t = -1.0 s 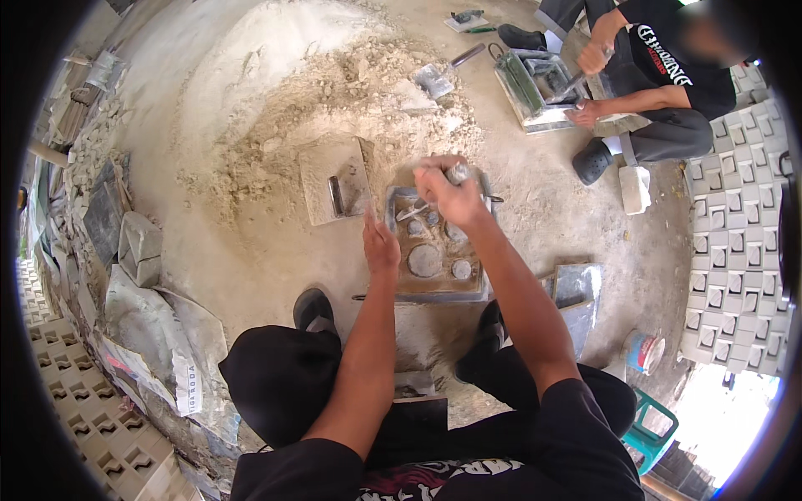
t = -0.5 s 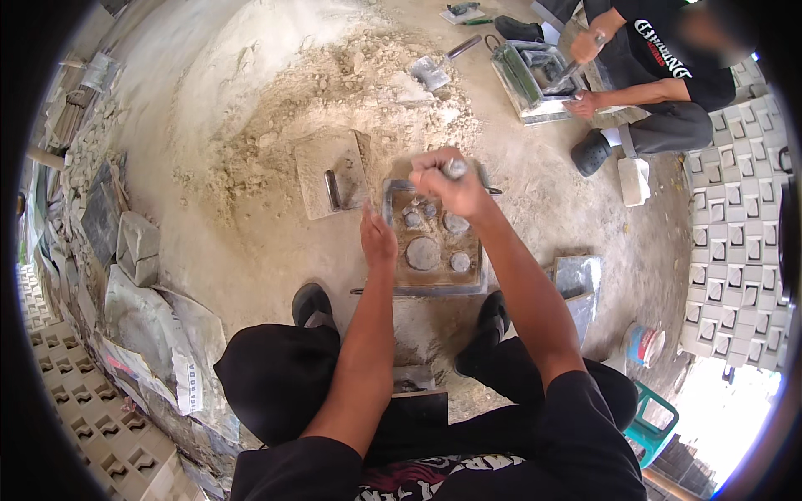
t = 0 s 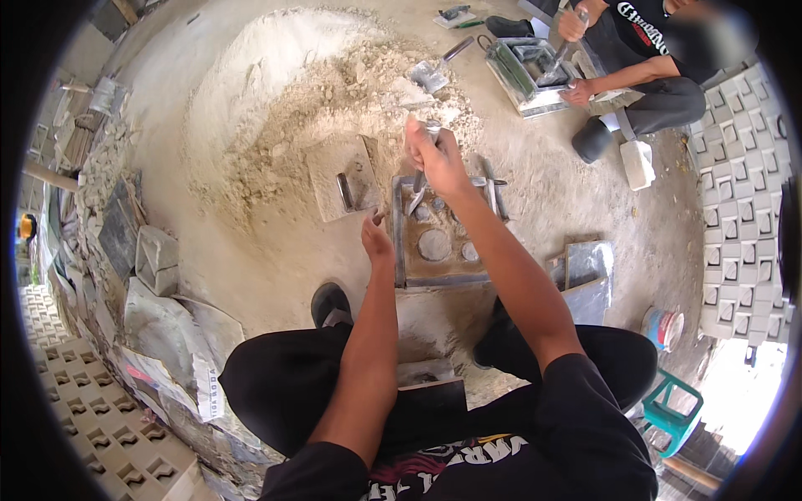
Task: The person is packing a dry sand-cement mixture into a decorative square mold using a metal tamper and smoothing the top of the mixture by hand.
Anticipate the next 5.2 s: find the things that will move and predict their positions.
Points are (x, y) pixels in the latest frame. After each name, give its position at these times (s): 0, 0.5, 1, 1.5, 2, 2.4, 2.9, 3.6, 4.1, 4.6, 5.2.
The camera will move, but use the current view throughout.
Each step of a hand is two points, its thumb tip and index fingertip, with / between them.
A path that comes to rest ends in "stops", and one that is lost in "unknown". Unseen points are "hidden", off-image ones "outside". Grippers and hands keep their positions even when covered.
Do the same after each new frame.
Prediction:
metal hand tamper: (425, 165) (439, 172) (436, 193) (437, 200) (451, 211) (424, 227) (433, 237) (528, 230) (521, 230) (523, 231) (525, 240)
left hand: (364, 217)/(376, 206) (370, 220)/(393, 218) (362, 215)/(387, 216) (357, 210)/(379, 211) (384, 214)/(406, 219) (361, 221)/(385, 224) (374, 216)/(391, 222) (398, 226)/(386, 222) (400, 232)/(383, 231) (416, 233)/(394, 213) (414, 234)/(394, 213)
right hand: (404, 133)/(416, 160) (419, 148)/(418, 148) (421, 171)/(414, 181) (425, 176)/(419, 178) (429, 195)/(428, 191) (400, 212)/(402, 205) (409, 228)/(411, 226) (553, 184)/(533, 210) (533, 201)/(523, 223) (523, 200)/(519, 220) (539, 209)/(531, 232)

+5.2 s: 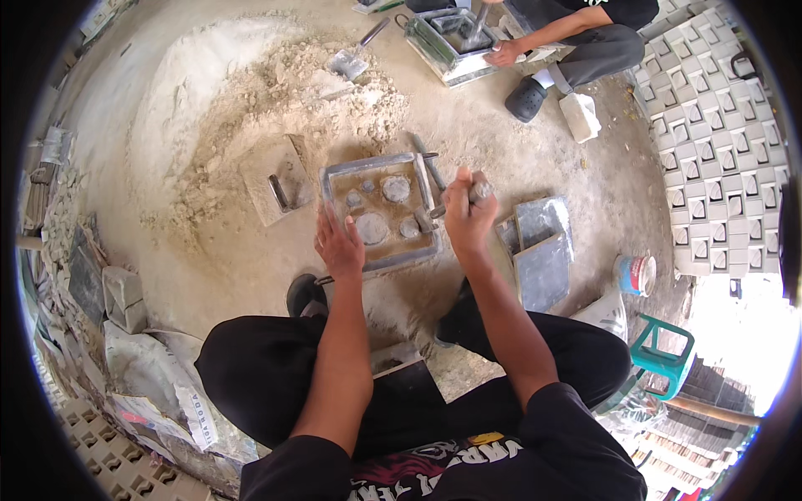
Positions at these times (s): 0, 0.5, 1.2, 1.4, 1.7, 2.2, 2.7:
metal hand tamper: (455, 204) (444, 173) (434, 143) (426, 137) (415, 144) (392, 162) (383, 175)
right hand: (463, 170)/(461, 195) (450, 135)/(447, 162) (437, 112)/(442, 141) (418, 114)/(431, 135) (406, 117)/(408, 120) (374, 150)/(379, 154) (368, 143)/(376, 164)

